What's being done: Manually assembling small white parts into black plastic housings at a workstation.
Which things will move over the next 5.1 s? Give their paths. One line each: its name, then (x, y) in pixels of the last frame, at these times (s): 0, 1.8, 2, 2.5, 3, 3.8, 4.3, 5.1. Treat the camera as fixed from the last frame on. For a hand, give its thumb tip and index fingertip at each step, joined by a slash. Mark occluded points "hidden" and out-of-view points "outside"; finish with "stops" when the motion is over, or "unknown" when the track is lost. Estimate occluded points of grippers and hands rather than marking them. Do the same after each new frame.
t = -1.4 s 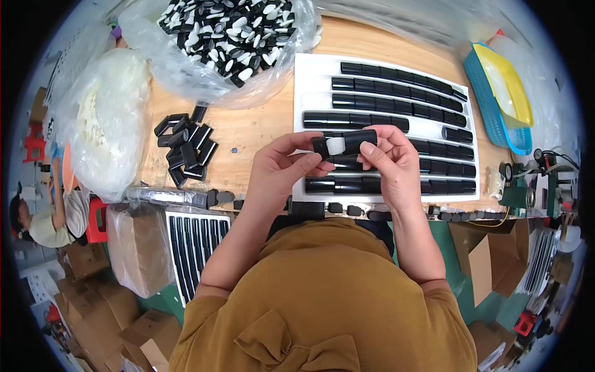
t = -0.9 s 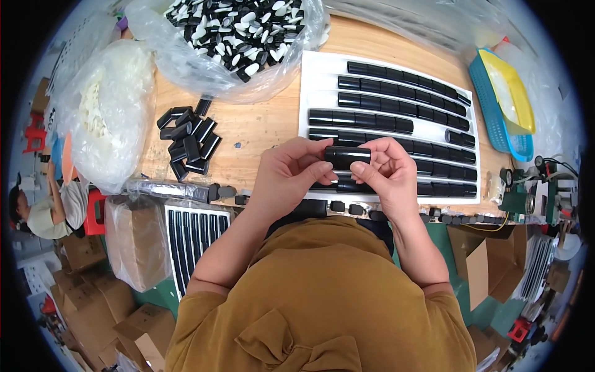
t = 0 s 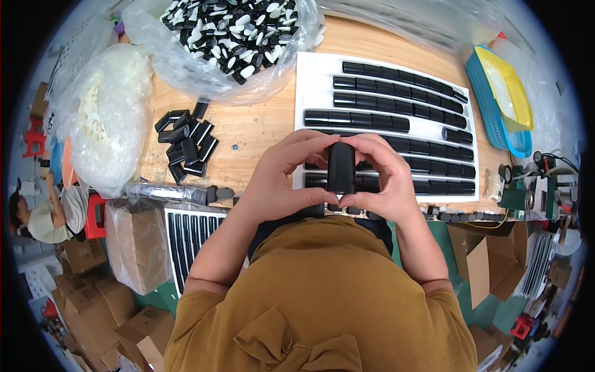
black plastic housing: (341, 167) hidden hidden (438, 131) (438, 131) (438, 131) (438, 131) hidden
black plastic housing: (401, 125) (400, 122) (406, 118) (365, 138) (359, 146) (358, 138) (361, 164) (435, 125)
white-tipped black insert: hidden (322, 131) (332, 135) (341, 149) (337, 155) hidden hidden hidden
left hand: (334, 203)/(338, 139) (319, 143)/(312, 126) (326, 148)/(322, 131) (343, 163)/(337, 145) (344, 167)/(340, 151) (345, 163)/(339, 154) (348, 197)/(355, 134) (240, 74)/(237, 68)
right hand: (340, 204)/(343, 143) (396, 124)/(412, 123) (404, 121)/(417, 118) (372, 142)/(377, 127) (368, 148)/(373, 131) (359, 166)/(368, 113) (355, 196)/(362, 137) (419, 127)/(448, 123)

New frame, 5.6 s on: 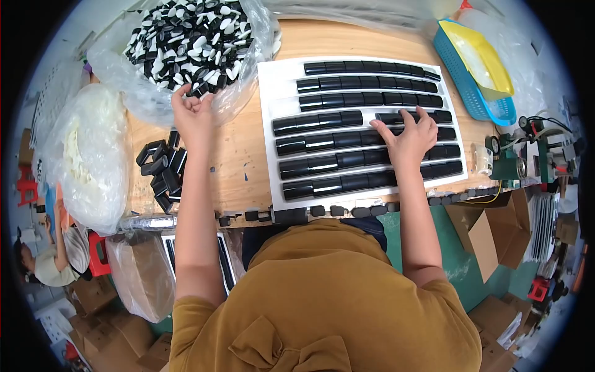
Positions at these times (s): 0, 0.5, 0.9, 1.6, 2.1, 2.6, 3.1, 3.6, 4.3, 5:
black plastic housing: (351, 118) (351, 116) (336, 131) (317, 151) (322, 170) (326, 169) (321, 159) (311, 151) (310, 161) (306, 164)
white-tipped black insert: (193, 92) (285, 138) (309, 145) (314, 172) hidden hidden hidden hidden hidden hidden
left hand: (210, 97)/(200, 93) (272, 142)/(277, 128) (294, 155)/(294, 141) (313, 180)/(308, 136) (325, 213)/(312, 141) (327, 208)/(317, 136) (328, 200)/(306, 132) (324, 183)/(294, 134) (295, 168)/(299, 148) (295, 169)/(299, 153)
right hand: (376, 123)/(402, 114) (357, 116)/(367, 111) (354, 127)/(352, 118) (318, 188)/(321, 127) (330, 212)/(322, 136) (331, 208)/(327, 133) (329, 187)/(332, 136) (329, 175)/(329, 149) (335, 166)/(330, 145) (331, 170)/(324, 150)

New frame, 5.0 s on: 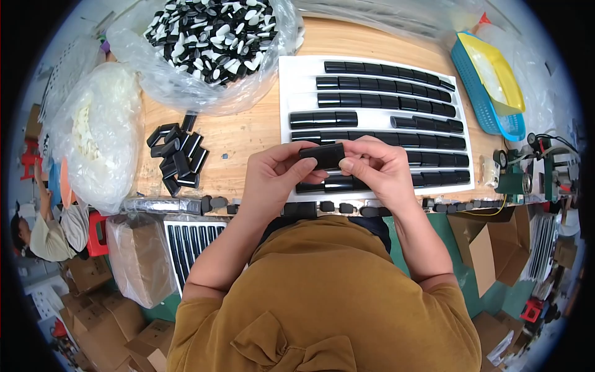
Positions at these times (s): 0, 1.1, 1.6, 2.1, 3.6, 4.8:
black plastic housing: (323, 156) (339, 157) (338, 172) (339, 159) hidden hidden
white-tipped black insert: hidden hidden hidden hidden (236, 105) (274, 142)
left hand: (311, 161)/(316, 146) (333, 187)/(331, 128) (339, 208)/(337, 141) (326, 180)/(329, 141) (236, 103)/(239, 98) (279, 151)/(277, 138)
right hand: (345, 165)/(341, 145) (337, 191)/(335, 132) (342, 204)/(340, 143) (340, 175)/(357, 143) (346, 122)/(356, 113) (349, 124)/(359, 112)

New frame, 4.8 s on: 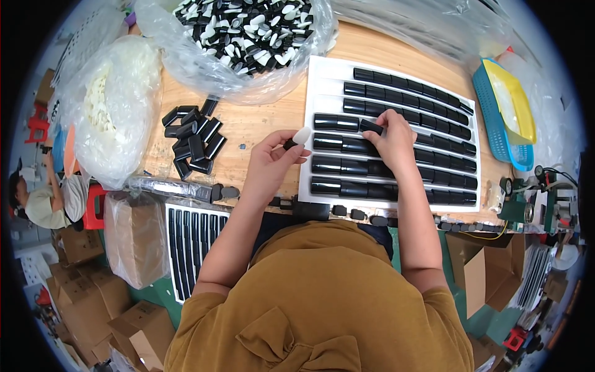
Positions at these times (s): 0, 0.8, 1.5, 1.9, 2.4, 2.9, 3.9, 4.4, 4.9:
black plastic housing: (372, 128) (351, 156) (347, 168) (385, 129) (373, 126) stops
white-tipped black insert: (297, 139) (327, 156) (324, 167) hidden hidden hidden hidden hidden hidden
black plastic housing: (348, 123) (348, 123) (348, 123) (348, 123) (348, 123) (349, 124) (355, 151) (349, 165) (348, 168)
white-tipped black insert: hidden hidden hidden hidden hidden hidden (323, 148) (325, 163) hidden
left hand: (302, 149)/(301, 136) (327, 168)/(327, 148) (333, 175)/(331, 160) (300, 139)/(300, 127) (274, 122)/(277, 119) (267, 67)/(263, 60) (311, 152)/(316, 135) (322, 173)/(326, 153) (328, 175)/(330, 158)
right hand: (370, 132)/(382, 122) (351, 163)/(349, 146) (347, 174)/(345, 156) (384, 127)/(388, 125) (377, 123)/(380, 112) (356, 132)/(358, 118) (359, 157)/(355, 146) (355, 174)/(352, 157) (355, 176)/(352, 161)

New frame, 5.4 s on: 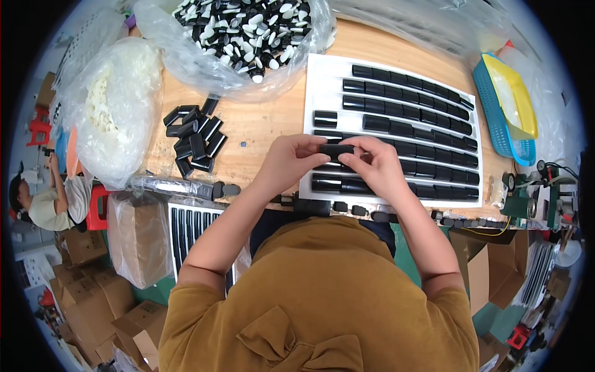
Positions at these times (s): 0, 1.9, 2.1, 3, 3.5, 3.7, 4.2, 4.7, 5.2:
black plastic housing: (337, 153) (352, 119) stops
black plastic housing: (325, 119) (372, 119) (364, 119) (442, 154) (426, 118) (388, 108) (354, 112) (346, 121) (329, 121)
white-tipped black insert: hidden hidden hidden hidden (384, 66) (359, 99) (331, 111) hidden hidden
left hand: (322, 157)/(323, 140) (265, 79)/(264, 74) (254, 90)/(254, 88) (382, 42)/(387, 40) (373, 65)/(376, 60) (347, 100)/(350, 89) (329, 115)/(334, 102) (326, 123)/(332, 110) (320, 121)/(315, 115)
right hand: (347, 156)/(347, 145) (377, 121)/(375, 111) (367, 124)/(365, 114) (444, 160)/(445, 151) (428, 126)/(427, 116) (396, 113)/(392, 102) (363, 121)/(359, 105) (353, 127)/(348, 113) (390, 91)/(392, 84)

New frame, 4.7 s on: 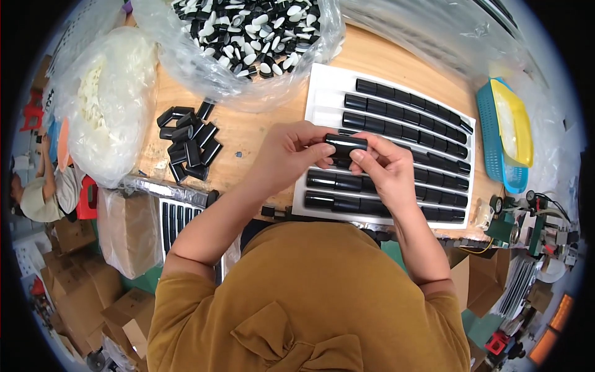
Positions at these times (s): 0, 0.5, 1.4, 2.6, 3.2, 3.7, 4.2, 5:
black plastic housing: (347, 147) (329, 136) stops
black plastic housing: hidden hidden hidden (456, 146) (368, 128) (362, 135) (362, 141) (404, 126)
white-tipped black insert: hidden hidden hidden (264, 70) (339, 130) (337, 133) (340, 137) hidden
left hand: (326, 148)/(334, 133) (319, 136)/(315, 128) (262, 89)/(261, 87) (266, 74)/(259, 68) (340, 141)/(340, 127) (335, 143)/(338, 119) (340, 149)/(341, 133) (295, 83)/(298, 78)
right hand: (353, 153)/(350, 138) (394, 111)/(397, 104) (465, 133)/(468, 134) (458, 143)/(463, 145) (375, 129)/(373, 116) (368, 140)/(367, 125) (371, 147)/(370, 130) (411, 132)/(411, 123)

